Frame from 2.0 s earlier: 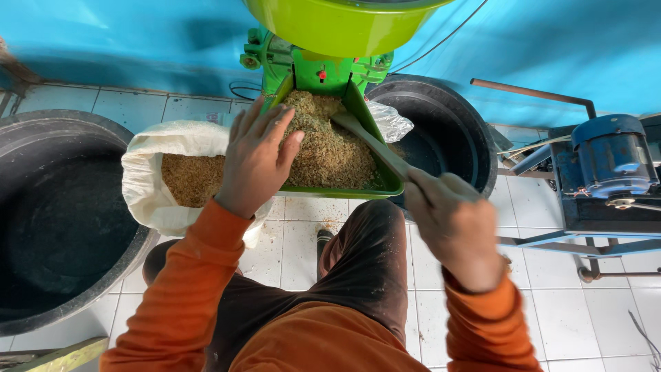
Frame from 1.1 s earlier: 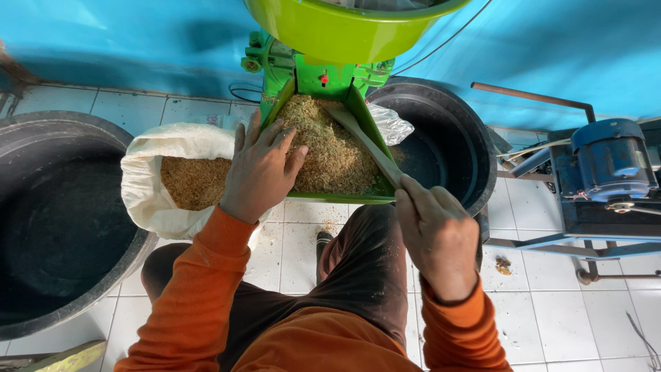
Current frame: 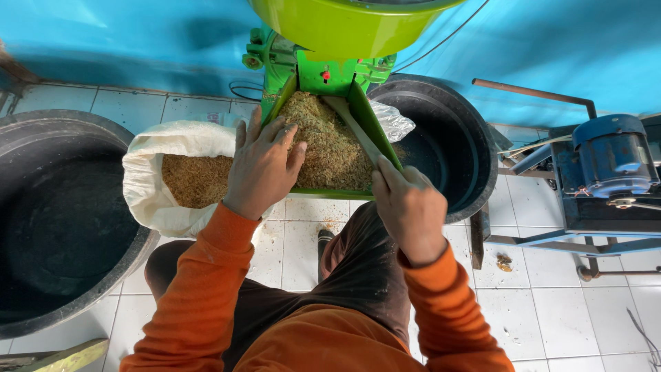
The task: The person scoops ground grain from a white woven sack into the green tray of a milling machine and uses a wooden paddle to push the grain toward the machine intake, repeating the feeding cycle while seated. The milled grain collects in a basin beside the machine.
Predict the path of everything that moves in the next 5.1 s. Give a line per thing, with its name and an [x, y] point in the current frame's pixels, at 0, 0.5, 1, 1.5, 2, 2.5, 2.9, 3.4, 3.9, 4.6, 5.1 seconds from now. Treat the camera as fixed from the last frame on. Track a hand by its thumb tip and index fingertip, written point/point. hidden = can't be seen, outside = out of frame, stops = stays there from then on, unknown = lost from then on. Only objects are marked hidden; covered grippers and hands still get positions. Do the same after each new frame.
wooden paddle: [362, 136] [368, 148] [352, 131] [354, 133] [352, 141] [350, 132] [364, 135] [413, 164] [428, 170] [381, 147] [363, 151]
left hand: [302, 146]/[293, 127] [301, 147]/[292, 126] [299, 146]/[292, 127] [298, 146]/[291, 127] [297, 146]/[290, 126] [297, 146]/[290, 127] [297, 148]/[291, 128] [314, 114]/[318, 114] [325, 115]/[323, 120] [121, 207]/[119, 210] [129, 355]/[127, 352]
right hand: [379, 174]/[385, 159] [393, 185]/[398, 171] [366, 162]/[371, 149] [368, 167]/[373, 150] [373, 181]/[378, 166] [361, 164]/[367, 150] [394, 176]/[397, 160] [483, 208]/[478, 186] [498, 217]/[492, 196] [426, 188]/[424, 171] [390, 177]/[388, 162]

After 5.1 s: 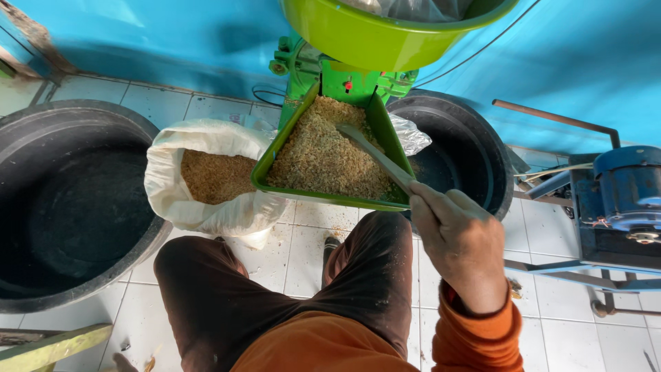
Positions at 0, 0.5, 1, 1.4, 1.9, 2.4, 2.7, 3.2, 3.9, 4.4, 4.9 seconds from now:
wooden paddle: [382, 160] [368, 146] [358, 144] [362, 137] [377, 146] [365, 142] [364, 140] [370, 146] [359, 141] [433, 178] [417, 181]
left hand: [132, 343]/[131, 340] [183, 216]/[174, 200] [324, 148]/[321, 131] [324, 154]/[318, 138] [321, 156]/[315, 139] [320, 155]/[315, 140] [321, 157]/[316, 141] [319, 158]/[314, 141] [317, 159]/[314, 144] stops
right hand: [407, 188]/[406, 173] [393, 185]/[396, 171] [386, 185]/[389, 171] [383, 183]/[387, 169] [398, 186]/[403, 172] [381, 184]/[387, 171] [379, 179]/[383, 166] [389, 185]/[393, 170] [376, 182]/[382, 170] [504, 238]/[501, 215] [458, 223]/[459, 205]

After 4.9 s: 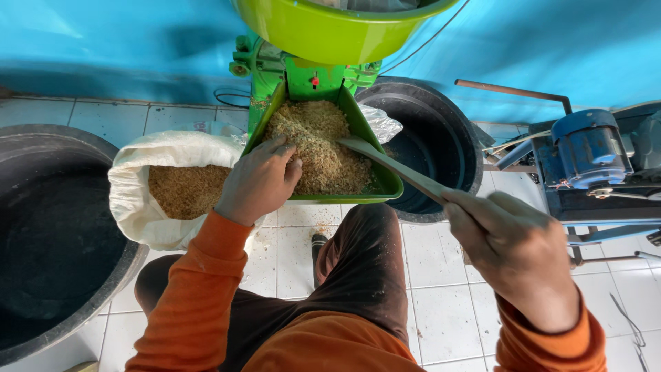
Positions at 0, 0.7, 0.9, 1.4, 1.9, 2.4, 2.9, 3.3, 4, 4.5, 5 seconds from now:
wooden paddle: [401, 170] [372, 157] [372, 163] [356, 146] [340, 141] [352, 139] [348, 143] [365, 146] [355, 141] [461, 196] [474, 231]
left hand: [297, 163]/[291, 148] [296, 162]/[291, 149] [295, 162]/[290, 149] [295, 163]/[290, 148] [294, 162]/[290, 149] [293, 163]/[290, 149] [293, 163]/[290, 151] [293, 163]/[291, 151] [293, 163]/[291, 150] [337, 183]/[333, 174] [355, 152]/[354, 146]
right hand: [445, 208]/[444, 189] [401, 197]/[404, 181] [404, 212]/[410, 197] [378, 184]/[381, 169] [373, 185]/[375, 172] [378, 179]/[381, 166] [371, 181]/[373, 169] [408, 194]/[409, 180] [374, 177]/[380, 164] [540, 234]/[527, 207] [548, 296]/[541, 258]

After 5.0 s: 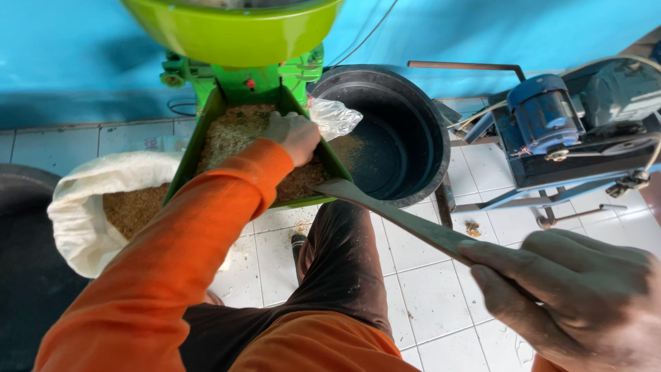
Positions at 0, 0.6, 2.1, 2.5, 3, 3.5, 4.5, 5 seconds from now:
wooden paddle: [408, 221] [401, 215] [293, 158] [288, 148] [295, 157] [300, 171] [402, 212] [415, 220]
left hand: [307, 150]/[306, 144] [290, 137]/[294, 135] [238, 172]/[231, 152] [241, 174]/[234, 154] [240, 175]/[232, 153] [241, 175]/[233, 153] [250, 183]/[269, 168] [260, 148]/[278, 124]
right hand: [481, 277]/[470, 240] [420, 254]/[421, 233] [333, 203]/[333, 188] [319, 189]/[321, 176] [341, 202]/[339, 186] [345, 216]/[345, 200] [417, 251]/[421, 234] [446, 271]/[450, 254]

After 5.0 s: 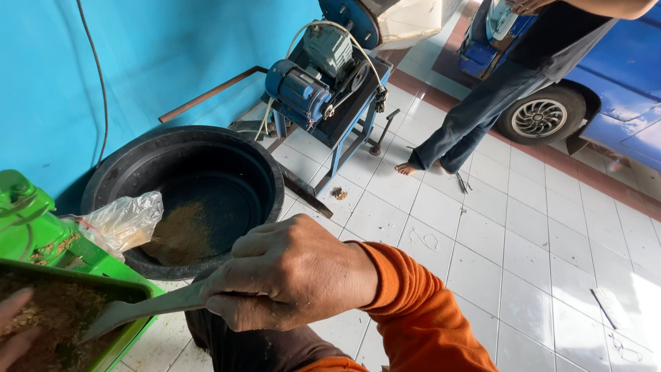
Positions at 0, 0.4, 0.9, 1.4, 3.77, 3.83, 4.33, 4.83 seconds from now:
wooden paddle: [160, 304] [135, 291] [37, 340] [3, 356] hidden hidden hidden [97, 319]
right hand: [231, 314]/[226, 295] [180, 314]/[175, 293] [91, 343]/[81, 329] [83, 347]/[78, 334] [106, 351]/[105, 317] [102, 353]/[99, 317] [101, 355]/[93, 319] [147, 331]/[150, 317]

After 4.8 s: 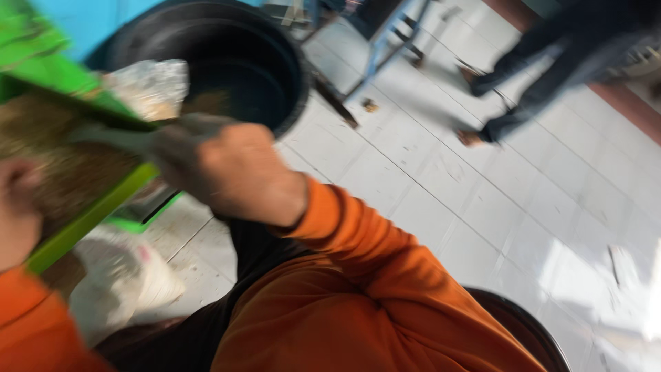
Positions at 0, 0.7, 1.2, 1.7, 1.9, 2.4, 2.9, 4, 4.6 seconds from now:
wooden paddle: [122, 138] [28, 146] outside [1, 140] outside [8, 136] [23, 134] [124, 100] [125, 121]
left hand: [38, 183]/[37, 175] [7, 186]/[13, 177] outside outside/[4, 179] outside outside outside [3, 259]/outside outside
right hand: [171, 163]/[173, 151] [85, 148]/[83, 134] [44, 143]/[49, 134] [59, 141]/[53, 132] [52, 147]/[47, 134] [90, 149]/[84, 136] [91, 144]/[85, 130] [219, 85]/[205, 73] [200, 92]/[189, 76]

